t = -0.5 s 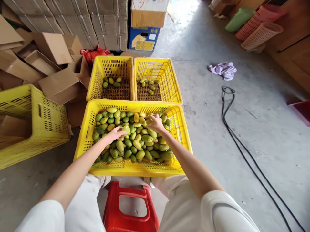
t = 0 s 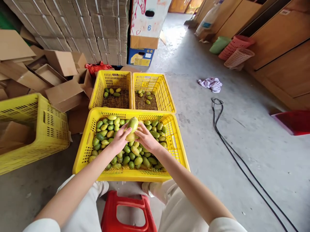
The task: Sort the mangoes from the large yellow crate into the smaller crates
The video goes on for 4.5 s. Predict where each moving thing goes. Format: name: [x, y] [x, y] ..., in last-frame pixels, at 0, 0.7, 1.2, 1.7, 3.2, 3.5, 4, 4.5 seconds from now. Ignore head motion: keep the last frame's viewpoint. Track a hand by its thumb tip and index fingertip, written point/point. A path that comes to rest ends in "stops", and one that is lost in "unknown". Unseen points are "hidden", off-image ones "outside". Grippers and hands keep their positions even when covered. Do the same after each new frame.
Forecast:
large yellow-green mango: [133, 125] [128, 129] [123, 127] [121, 129] [121, 131] stops
left hand: [135, 128]/[137, 121] [135, 130]/[130, 118] [119, 118]/[126, 120] [119, 117]/[125, 121] [122, 117]/[122, 123] [120, 118]/[124, 121] [119, 121]/[126, 122] [120, 121]/[127, 123]
right hand: [132, 133]/[134, 125] [150, 123]/[147, 123] [152, 122]/[149, 122] [150, 119]/[146, 122] [146, 121]/[146, 126] [146, 123]/[145, 124] stops

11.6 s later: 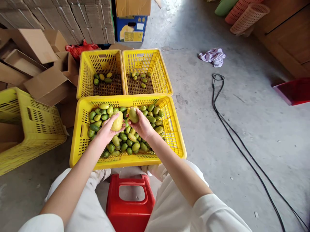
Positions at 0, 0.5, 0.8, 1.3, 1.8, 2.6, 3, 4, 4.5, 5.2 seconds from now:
left hand: [120, 114]/[121, 116] [118, 112]/[118, 113] [120, 114]/[119, 113] [119, 113]/[118, 114] [113, 111]/[119, 112] [116, 110]/[120, 113] [121, 113]/[117, 113] [120, 112]/[120, 113] [119, 115]/[118, 112] [117, 111]/[117, 110]

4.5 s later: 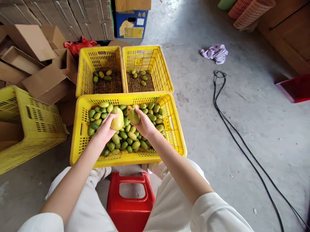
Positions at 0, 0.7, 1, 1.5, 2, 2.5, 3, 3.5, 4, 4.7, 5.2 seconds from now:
large yellow-green mango: [117, 119] [119, 116] [118, 116] [115, 114] [118, 118] [116, 115] [114, 115] [115, 115] [115, 119] [115, 123] [106, 128]
small green mango: [134, 117] [136, 116] [135, 114] [135, 116] [134, 117] [131, 115] [137, 119] [138, 119] [138, 120] [140, 124] [146, 126]
left hand: [119, 113]/[117, 111] [117, 109]/[117, 108] [115, 108]/[115, 109] [113, 106]/[115, 109] [116, 111]/[117, 111] [114, 106]/[116, 106] [114, 105]/[116, 106] [109, 106]/[120, 106] [110, 105]/[120, 110] [116, 111]/[117, 115] [98, 115]/[106, 120]
right hand: [132, 104]/[130, 110] [134, 105]/[135, 109] [133, 106]/[134, 108] [133, 106]/[135, 109] [131, 107]/[131, 109] [130, 107]/[133, 107] [133, 108]/[136, 108] [132, 106]/[134, 109] [132, 104]/[134, 111] [137, 115]/[140, 114] [144, 113]/[145, 116]

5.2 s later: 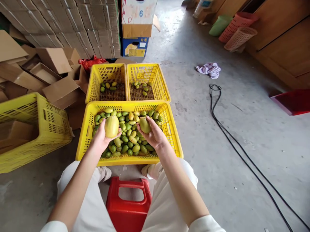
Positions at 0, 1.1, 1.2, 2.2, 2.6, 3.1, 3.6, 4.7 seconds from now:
large yellow-green mango: [111, 126] [112, 123] [112, 124] [113, 123] [114, 123] [116, 125] [116, 122] [118, 121]
small green mango: [144, 125] [143, 118] [142, 118] [141, 124] [138, 125] [139, 123] stops
left hand: [106, 115]/[112, 120] [111, 111]/[113, 116] [113, 112]/[113, 117] [109, 112]/[115, 117] [118, 116]/[114, 117] [115, 117]/[118, 119] [117, 116]/[118, 119] [119, 116]/[115, 117]
right hand: [143, 115]/[144, 117] [143, 112]/[141, 112] [142, 113]/[140, 112] [136, 114]/[139, 118] [132, 117]/[137, 119] [133, 115]/[136, 119] [136, 113]/[137, 116] [142, 108]/[139, 117]

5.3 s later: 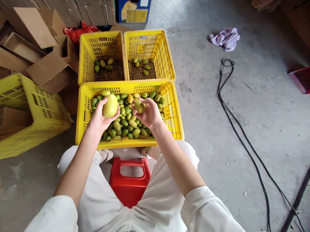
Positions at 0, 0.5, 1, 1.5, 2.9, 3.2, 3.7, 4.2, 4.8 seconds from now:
right hand: [138, 98]/[140, 99] [134, 94]/[136, 99] [141, 89]/[136, 94] [140, 86]/[136, 96] [135, 92]/[138, 98] [138, 95]/[137, 97] [138, 98]/[134, 98] [131, 99]/[135, 100] [139, 91]/[134, 102]

